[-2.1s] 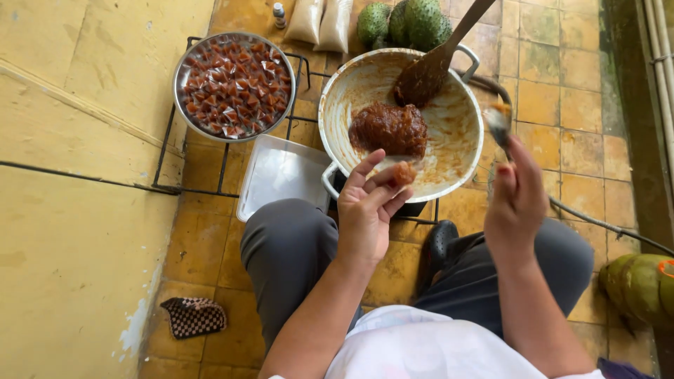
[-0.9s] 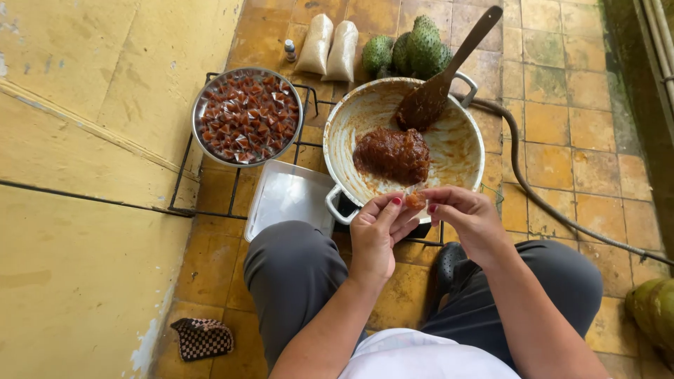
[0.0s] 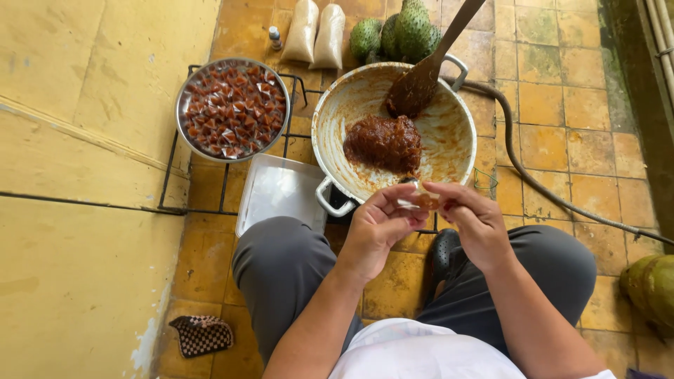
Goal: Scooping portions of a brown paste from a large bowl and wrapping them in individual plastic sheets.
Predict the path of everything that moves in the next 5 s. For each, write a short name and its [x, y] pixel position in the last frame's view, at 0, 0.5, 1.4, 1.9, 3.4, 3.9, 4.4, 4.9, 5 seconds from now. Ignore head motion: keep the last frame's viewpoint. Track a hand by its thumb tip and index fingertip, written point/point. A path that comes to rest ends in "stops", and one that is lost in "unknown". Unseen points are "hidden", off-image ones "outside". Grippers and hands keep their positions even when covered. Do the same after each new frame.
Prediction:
clear plastic wrapper with brown paste: [423, 200] [415, 211] [438, 232] [430, 224] [411, 211] [414, 212] stops
left hand: [414, 220]/[413, 191] [421, 222]/[416, 202] [430, 241]/[433, 222] [430, 232]/[431, 210] [400, 204]/[404, 198] [407, 209]/[408, 201] [414, 218]/[411, 207] stops
right hand: [451, 213]/[428, 186] [434, 222]/[438, 220] [464, 239]/[412, 192] [441, 228]/[420, 181] [423, 217]/[421, 200] [419, 217]/[420, 200] [424, 217]/[428, 210] stops

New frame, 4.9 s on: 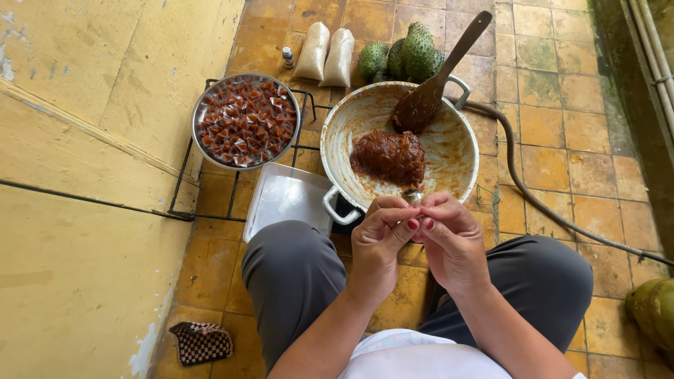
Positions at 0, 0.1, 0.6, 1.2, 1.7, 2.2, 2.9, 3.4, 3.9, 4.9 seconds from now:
clear plastic wrapper with brown paste: [420, 215] [419, 215] [415, 215] [425, 220] [428, 221] [423, 215] [414, 212] [420, 216] [430, 224] [427, 221]
left hand: [414, 219]/[414, 210] [414, 220]/[416, 211] [408, 219]/[409, 206] [419, 228]/[418, 214] [426, 235]/[423, 230] [406, 213]/[414, 206] [402, 215]/[402, 198] [413, 221]/[412, 201] [429, 236]/[428, 226] [418, 230]/[416, 203]
right hand: [425, 221]/[426, 213] [425, 220]/[426, 212] [428, 214]/[427, 211] [432, 227]/[430, 217] [435, 232]/[435, 226] [444, 215]/[437, 199] [424, 209]/[422, 203] [439, 221]/[432, 207] [440, 232]/[437, 226] [442, 223]/[430, 209]

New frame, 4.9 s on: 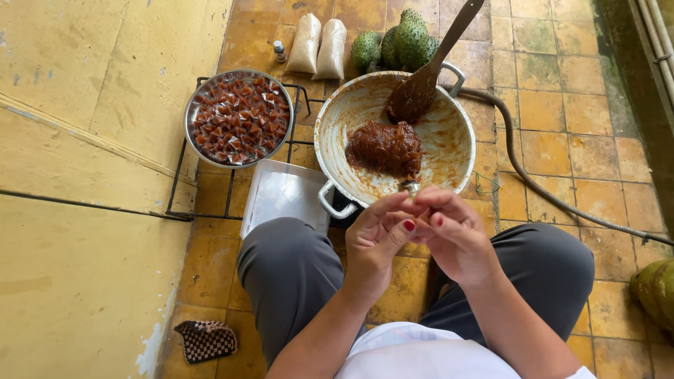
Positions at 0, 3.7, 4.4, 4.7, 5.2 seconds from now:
clear plastic wrapper for brown paste: hidden hidden [276, 164] [289, 176] [231, 196]
left hand: [411, 223]/[408, 196] [275, 199]/[281, 188] [280, 173]/[272, 150] [276, 176]/[274, 170] [221, 189]/[232, 195]
right hand: [436, 216]/[423, 201] [527, 198]/[522, 190] [384, 201]/[380, 180] [311, 182]/[310, 174] [298, 217]/[297, 215]

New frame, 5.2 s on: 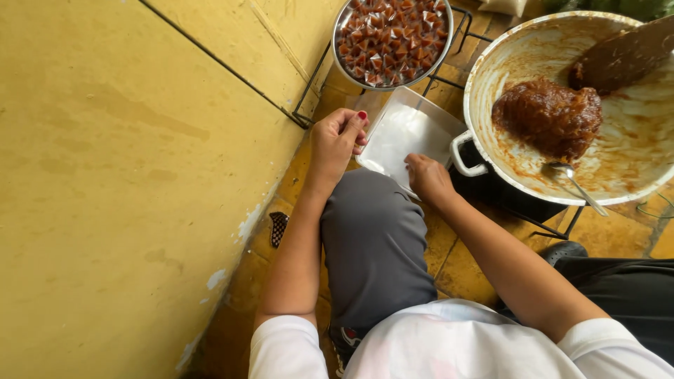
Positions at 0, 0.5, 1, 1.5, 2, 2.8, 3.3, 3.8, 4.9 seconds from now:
small metal spoon: [572, 183] [572, 183] [573, 169] [549, 133] [533, 142] stops
clear plastic wrapper for brown paste: [368, 124] [389, 117] hidden hidden hidden hidden hidden hidden hidden
left hand: [362, 114]/[368, 124] [380, 118]/[381, 96] [491, 145]/[506, 138] [439, 182]/[446, 185] [438, 182]/[443, 183] [453, 177]/[440, 181] [454, 181]/[441, 185] stops
right hand: [407, 167]/[407, 164] [504, 175]/[499, 159] [604, 195]/[587, 179] [567, 164]/[555, 135] [542, 163]/[535, 145] [551, 160]/[536, 150] [545, 164]/[540, 150] [552, 158]/[537, 149] [543, 164]/[532, 154]

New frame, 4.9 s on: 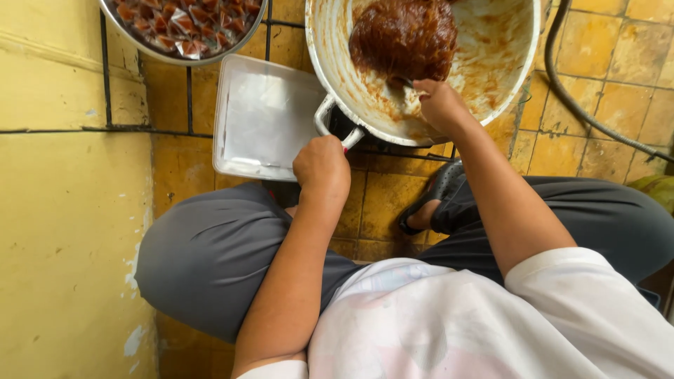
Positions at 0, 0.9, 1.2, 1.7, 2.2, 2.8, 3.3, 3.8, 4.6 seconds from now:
small metal spoon: [406, 82] [410, 74] [406, 92] [409, 76] [408, 84] [437, 71] [472, 135] [440, 151] [442, 148]
clear plastic wrapper for brown paste: hidden hidden hidden hidden hidden [351, 137] [422, 128] [411, 144] [409, 141]
left hand: [337, 155]/[331, 158] [330, 156]/[334, 158] [337, 152]/[330, 158] [333, 156]/[330, 158] [332, 158]/[332, 157] [334, 142]/[357, 128] [412, 159]/[412, 106] [411, 174]/[392, 99] [402, 165]/[389, 112]
right hand: [420, 103]/[406, 91] [436, 94]/[420, 76] [433, 104]/[413, 94] [431, 98]/[420, 79] [419, 100]/[413, 90] [465, 102]/[448, 72] [484, 175]/[482, 136] [458, 175]/[456, 158] [450, 169]/[455, 146]

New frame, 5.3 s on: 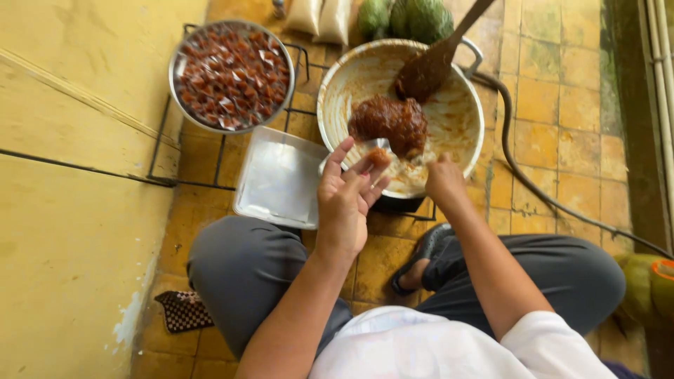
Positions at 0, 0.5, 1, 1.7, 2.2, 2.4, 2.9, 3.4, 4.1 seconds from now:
clear plastic wrapper for brown paste: [376, 156] [392, 165] [404, 184] [426, 190] [443, 201] [443, 204] [441, 210] [431, 196] [428, 194]
left hand: [367, 176]/[351, 141] [379, 170]/[377, 152] [393, 178]/[399, 175] [429, 200]/[427, 177] [438, 209]/[441, 189] [437, 212]/[441, 193] [447, 222]/[447, 197] [415, 192]/[425, 173] [412, 180]/[418, 178]
right hand: [434, 177]/[429, 173] [408, 176]/[401, 162] [432, 187]/[410, 173] [451, 212]/[453, 189] [462, 207]/[459, 160] [455, 199]/[423, 158] [465, 214]/[414, 159] [446, 198]/[446, 198] [446, 197]/[450, 175]

